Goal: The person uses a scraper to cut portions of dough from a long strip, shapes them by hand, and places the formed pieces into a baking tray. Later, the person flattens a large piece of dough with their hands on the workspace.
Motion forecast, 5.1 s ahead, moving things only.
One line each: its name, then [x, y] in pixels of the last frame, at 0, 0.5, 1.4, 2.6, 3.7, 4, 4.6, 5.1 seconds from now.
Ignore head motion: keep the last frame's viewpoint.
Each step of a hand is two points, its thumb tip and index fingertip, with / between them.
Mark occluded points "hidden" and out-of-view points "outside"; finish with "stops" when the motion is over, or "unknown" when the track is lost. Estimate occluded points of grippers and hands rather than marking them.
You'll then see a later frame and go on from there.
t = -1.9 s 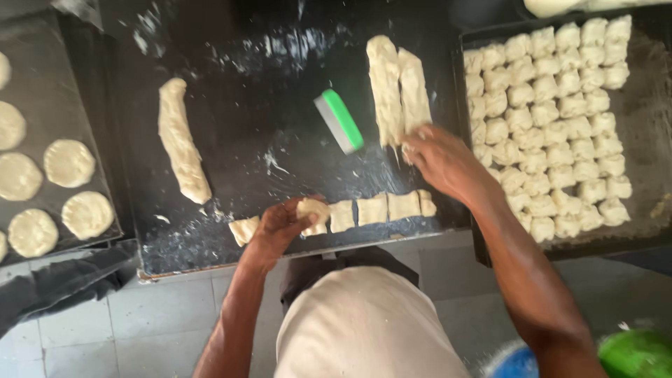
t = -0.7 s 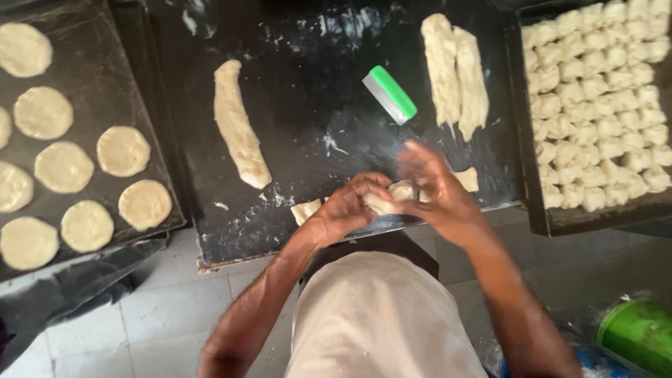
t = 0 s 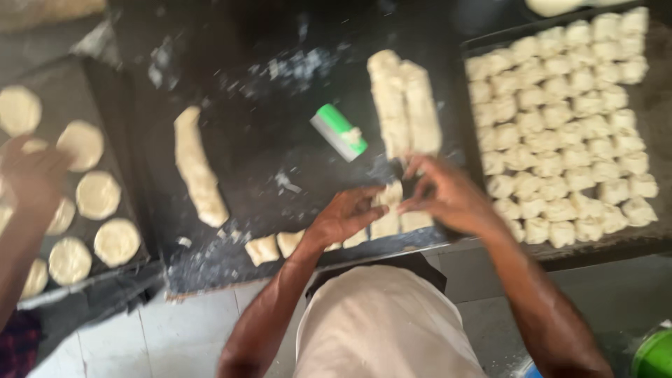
small dough piece: [390, 194] [528, 160] hidden hidden hidden hidden hidden hidden
small dough piece: [385, 224] [384, 220] [382, 215] [307, 242] [381, 200] [442, 192] outside hidden
small dough piece: [416, 219] [416, 219] [404, 225] [300, 173] stops
small dough piece: [356, 237] [356, 237] [356, 237] [356, 237] [356, 237] [356, 237] [356, 237] [313, 207]
left hand: [382, 208]/[380, 190] [525, 168]/[532, 151] [363, 229]/[375, 214] [316, 244]/[326, 217] [376, 205]/[378, 186] [422, 197]/[435, 189] [364, 171]/[370, 160] [297, 213]/[302, 201]
right hand: [402, 207]/[412, 157] [535, 171]/[538, 158] [416, 239]/[413, 230] [319, 232]/[322, 207] [399, 220]/[405, 177] [433, 218]/[436, 195] [668, 125]/outside [396, 223]/[393, 199]

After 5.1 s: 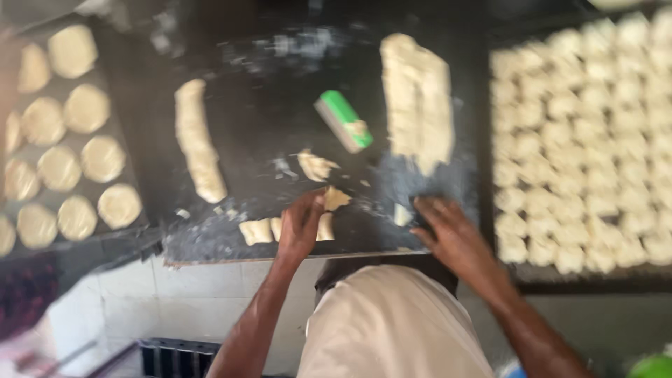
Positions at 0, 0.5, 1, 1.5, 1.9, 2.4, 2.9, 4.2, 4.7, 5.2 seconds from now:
small dough piece: [315, 165] [292, 160] [326, 229] hidden hidden hidden hidden hidden hidden hidden
small dough piece: [335, 197] [269, 206] [311, 211] [341, 210] [425, 211] [527, 212] hidden hidden hidden hidden
small dough piece: [323, 227] [323, 227] [323, 227] [323, 227] [323, 227] [323, 227] [308, 233] [349, 211] [337, 220] [381, 192]
left hand: [319, 204]/[325, 191] [248, 213]/[259, 198] [287, 224]/[291, 200] [331, 218]/[347, 197] [425, 221]/[437, 201] [504, 209]/[526, 199] [321, 241]/[327, 222] [328, 228]/[343, 205] [319, 240]/[332, 225] [380, 207]/[385, 185]
right hand: [419, 228]/[420, 202] [286, 166]/[286, 156] [328, 233]/[322, 193] [343, 235]/[329, 221] [439, 220]/[442, 210] [569, 213]/[554, 198] outside [334, 226]/[346, 193] [336, 240]/[342, 226] [423, 252]/[416, 221]

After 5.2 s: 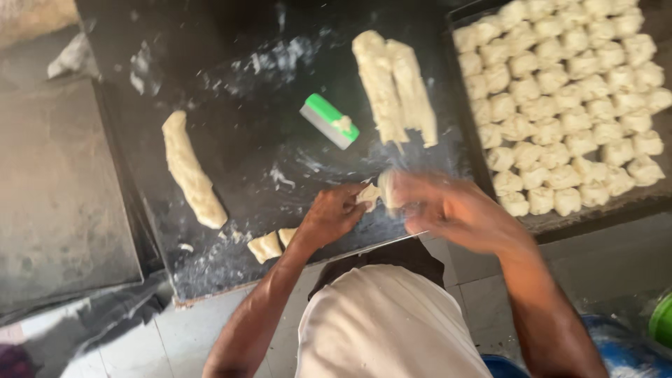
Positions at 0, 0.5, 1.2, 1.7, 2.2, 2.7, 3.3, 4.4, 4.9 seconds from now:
small dough piece: [369, 195] [482, 185] hidden hidden hidden hidden hidden hidden hidden
small dough piece: [288, 237] [288, 237] [294, 232] [294, 226] [311, 218] [275, 238] [292, 242] [463, 198] hidden
left hand: [369, 208]/[370, 187] [455, 198]/[467, 186] [296, 246]/[295, 229] [293, 231]/[296, 215] [311, 222]/[313, 209] [273, 240]/[279, 226] [293, 254]/[301, 226] [420, 212]/[443, 196] [257, 233]/[253, 221]
right hand: [418, 237]/[405, 211] [472, 202]/[475, 186] outside [405, 141]/[407, 134] [401, 223]/[403, 209] [367, 147]/[367, 128] [294, 242]/[291, 221] [479, 206]/[481, 189] [659, 135]/[655, 141]

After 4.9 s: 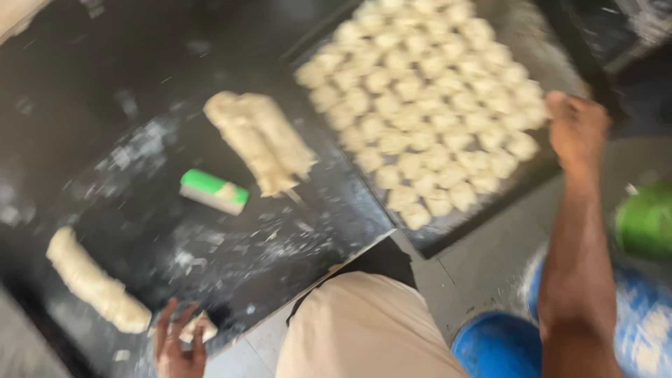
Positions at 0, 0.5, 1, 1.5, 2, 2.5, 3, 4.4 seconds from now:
small dough piece: [198, 329] [167, 320] [241, 302] [232, 330] [262, 316] [388, 248] hidden hidden
thick dough strip: [249, 145] [249, 145] [249, 145] [249, 145] [249, 145] [249, 145] [249, 145] [215, 326]
narrow dough strip: [280, 134] [280, 134] [280, 134] [280, 134] [280, 134] [280, 134] [280, 134] [298, 286]
left hand: [199, 316]/[192, 304] [150, 343]/[155, 318] [240, 315]/[241, 296] [230, 341]/[241, 319] [257, 337]/[255, 303] [355, 272]/[365, 246] [263, 185]/[265, 169] [214, 322]/[220, 303]
right hand: [555, 104]/[555, 109] [263, 207]/[253, 192] [291, 295]/[273, 284] [238, 346]/[223, 337] [267, 316]/[257, 305] [394, 258]/[400, 240] [531, 124]/[544, 105] [319, 268]/[321, 258]

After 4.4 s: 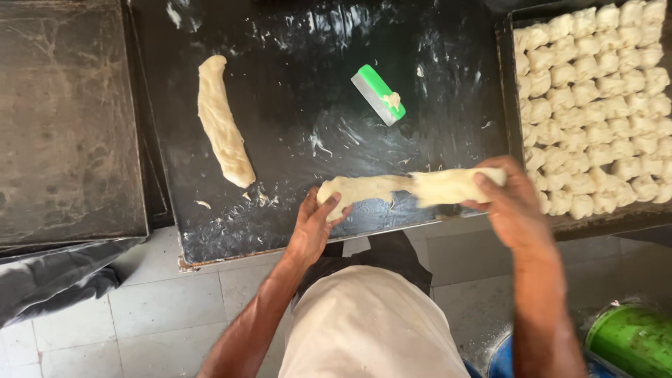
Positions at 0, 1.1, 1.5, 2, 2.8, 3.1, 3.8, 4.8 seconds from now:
green-handled dough scraper: [378, 94] [378, 94] [369, 98] [275, 178] [402, 172] [444, 169] [417, 85] [417, 85]
thick dough strip: [359, 190] [308, 216] [280, 226] [280, 226] hidden hidden hidden hidden
narrow dough strip: [457, 186] [402, 199] [402, 199] [402, 199] hidden hidden hidden hidden
small dough piece: hidden hidden hidden hidden [334, 205] [334, 205] [335, 182] [378, 194]
left hand: [334, 197]/[333, 188] [275, 216]/[269, 197] [268, 223]/[258, 207] [261, 223]/[256, 213] [272, 220]/[258, 210] [277, 227]/[274, 206] [352, 175]/[349, 158] [372, 218]/[387, 200]
right hand: [476, 181]/[476, 175] [289, 267]/[298, 203] [338, 109]/[355, 69] [264, 189]/[259, 168] [392, 178]/[403, 158] [436, 173]/[448, 153] [448, 146]/[448, 129] [389, 213]/[394, 190]

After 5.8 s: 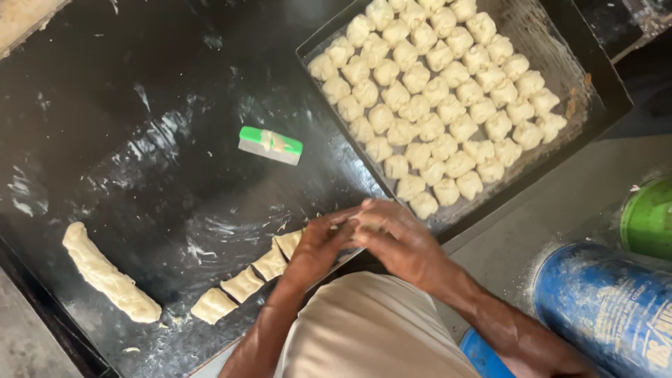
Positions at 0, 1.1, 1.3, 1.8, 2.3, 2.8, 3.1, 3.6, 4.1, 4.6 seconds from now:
small dough piece: [357, 220] [444, 68] hidden hidden hidden hidden hidden hidden hidden hidden
small dough piece: [291, 244] [291, 244] [288, 245] [279, 186] [283, 257] [255, 299] [266, 276] [309, 209] [464, 17] hidden
small dough piece: [321, 232] [321, 232] [321, 232] [252, 202] [256, 210] stops
left hand: [353, 226]/[364, 210] [299, 254]/[287, 233] [289, 264]/[294, 246] [277, 193]/[267, 176] [281, 269]/[272, 232] [252, 317]/[257, 291] [261, 294]/[256, 269] [304, 213]/[316, 202] [283, 153]/[290, 140] [274, 254]/[271, 238]
right hand: [365, 238]/[357, 223] [409, 68]/[422, 44] [322, 279]/[333, 251] [278, 228]/[267, 220] [291, 267]/[288, 244] [267, 308]/[252, 298] [282, 284]/[272, 276] [312, 235]/[304, 218] [484, 13]/[464, 5] [411, 18]/outside

